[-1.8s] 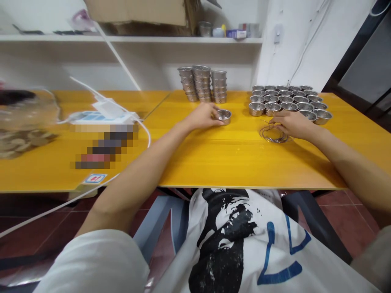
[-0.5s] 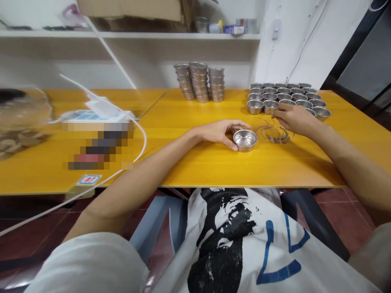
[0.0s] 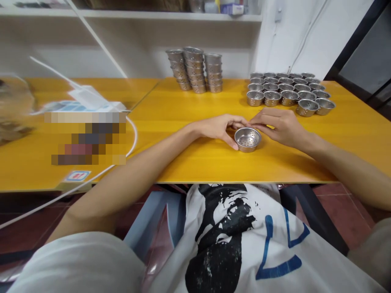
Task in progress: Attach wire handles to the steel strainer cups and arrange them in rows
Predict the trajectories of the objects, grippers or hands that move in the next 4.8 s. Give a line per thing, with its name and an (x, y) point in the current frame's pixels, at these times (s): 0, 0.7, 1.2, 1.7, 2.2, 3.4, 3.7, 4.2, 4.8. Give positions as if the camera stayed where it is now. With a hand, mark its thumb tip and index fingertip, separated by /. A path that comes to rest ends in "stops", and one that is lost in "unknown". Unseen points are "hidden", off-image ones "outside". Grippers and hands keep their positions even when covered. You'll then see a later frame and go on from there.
left hand: (238, 153)/(252, 131) (245, 158)/(258, 133) (245, 157)/(258, 134) (246, 156)/(258, 132) (244, 156)/(253, 128) (245, 155)/(256, 126) (245, 155)/(251, 127) (249, 151)/(250, 133) (244, 152)/(249, 136)
right hand: (252, 126)/(246, 128) (256, 126)/(244, 129) (252, 121)/(239, 125) (252, 120)/(241, 126) (256, 118)/(246, 124) (252, 123)/(244, 130) (252, 123)/(245, 129) (256, 119)/(246, 125) (253, 133)/(246, 131)

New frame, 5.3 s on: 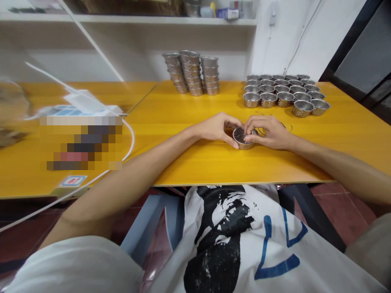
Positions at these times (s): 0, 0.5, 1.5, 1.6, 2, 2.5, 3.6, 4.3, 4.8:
steel strainer cup: (244, 138) (243, 138) (245, 137) (246, 137) (247, 136) (247, 136) (248, 135) (287, 108) (285, 110)
curved wire handle: (244, 133) (244, 133) (246, 125) (247, 124) (248, 124) (249, 126) (248, 125) hidden hidden
left hand: (241, 151)/(245, 136) (239, 151)/(245, 133) (240, 151)/(241, 124) (241, 151)/(243, 125) (242, 151)/(248, 128) (243, 150)/(249, 131) (247, 149)/(242, 136) (244, 139)/(249, 120) (244, 138)/(247, 124)
right hand: (244, 142)/(249, 139) (245, 141)/(252, 139) (250, 123)/(248, 127) (249, 122)/(249, 120) (246, 121)/(249, 120) (246, 124)/(248, 121) (251, 130)/(248, 122) (297, 102)/(290, 100) (290, 103)/(287, 100)

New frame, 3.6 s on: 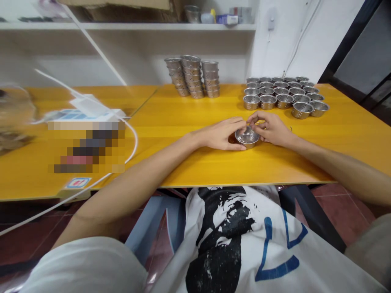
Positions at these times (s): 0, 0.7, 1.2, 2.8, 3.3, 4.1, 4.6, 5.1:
steel strainer cup: (247, 137) (286, 110) stops
steel strainer cup: (191, 60) (191, 60) (191, 60) (191, 60) (191, 61) (226, 117) (218, 121) (224, 126)
left hand: (247, 151)/(242, 138) (244, 140)/(249, 122) (243, 140)/(247, 126) (232, 119)/(230, 105) (194, 54)/(189, 62) (230, 131)/(219, 128) (232, 138)/(224, 134) (235, 145)/(229, 128)
right hand: (250, 132)/(248, 124) (296, 103)/(289, 101) (289, 105)/(286, 102) (335, 78)/(320, 82) (339, 84)/(325, 90) (258, 121)/(252, 124) (262, 117)/(262, 117) (265, 117)/(262, 118)

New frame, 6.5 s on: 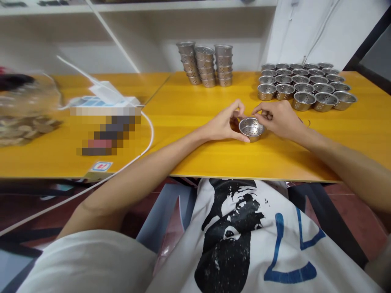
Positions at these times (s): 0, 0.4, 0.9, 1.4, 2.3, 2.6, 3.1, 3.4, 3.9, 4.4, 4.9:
steel strainer cup: (251, 129) (250, 129) (246, 131) (246, 131) (247, 131) (247, 128) (251, 112) (258, 115) (257, 118) (256, 109) (251, 103)
curved wire handle: (254, 118) (251, 124) (248, 126) (248, 126) (249, 126) (248, 118) hidden hidden hidden hidden hidden
left hand: (251, 145)/(244, 120) (251, 144)/(252, 128) (243, 145)/(251, 125) (243, 146)/(250, 125) (244, 144)/(249, 127) (245, 144)/(240, 120) (253, 128)/(248, 99) (252, 126)/(251, 103) (253, 121)/(254, 110) (253, 125)/(242, 108) (248, 116)/(245, 97)
right hand: (255, 116)/(252, 116) (251, 116)/(252, 123) (248, 132)/(256, 130) (247, 134)/(255, 132) (248, 135)/(256, 133) (249, 119)/(247, 112) (251, 106)/(248, 103) (252, 109)/(255, 102) (252, 117)/(258, 118) (251, 121)/(254, 107) (248, 115)/(255, 105)

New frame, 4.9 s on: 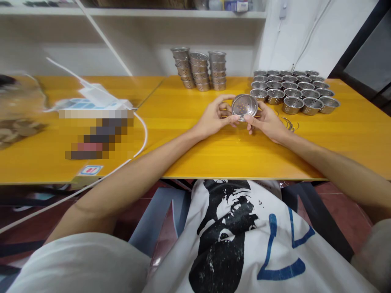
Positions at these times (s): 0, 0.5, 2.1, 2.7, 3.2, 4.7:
steel strainer cup: (244, 107) (243, 110) (274, 105) stops
left hand: (241, 120)/(238, 101) (240, 115)/(241, 109) (242, 125)/(244, 113) (244, 129)/(243, 122) (244, 129)/(242, 125) (191, 66)/(186, 67)
right hand: (241, 119)/(247, 109) (238, 128)/(241, 115) (275, 98)/(274, 95) (280, 100)/(278, 97) (278, 116)/(273, 116) (268, 110)/(267, 112)

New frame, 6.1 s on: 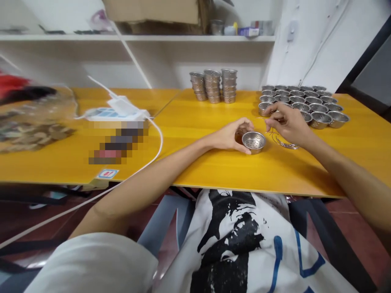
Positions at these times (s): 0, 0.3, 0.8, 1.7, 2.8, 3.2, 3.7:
steel strainer cup: (254, 142) (257, 145) (259, 145) (262, 146) (257, 145) stops
curved wire handle: (266, 122) (258, 136) (258, 134) (257, 135) (253, 140) stops
left hand: (251, 157)/(252, 131) (254, 159)/(260, 127) (255, 159)/(257, 128) (257, 158)/(250, 129) (252, 158)/(255, 144) stops
right hand: (263, 122)/(262, 120) (259, 133)/(256, 135) (259, 132)/(255, 133) (257, 133)/(253, 134) (253, 146)/(255, 141) (255, 150)/(257, 144) (256, 148)/(258, 142)

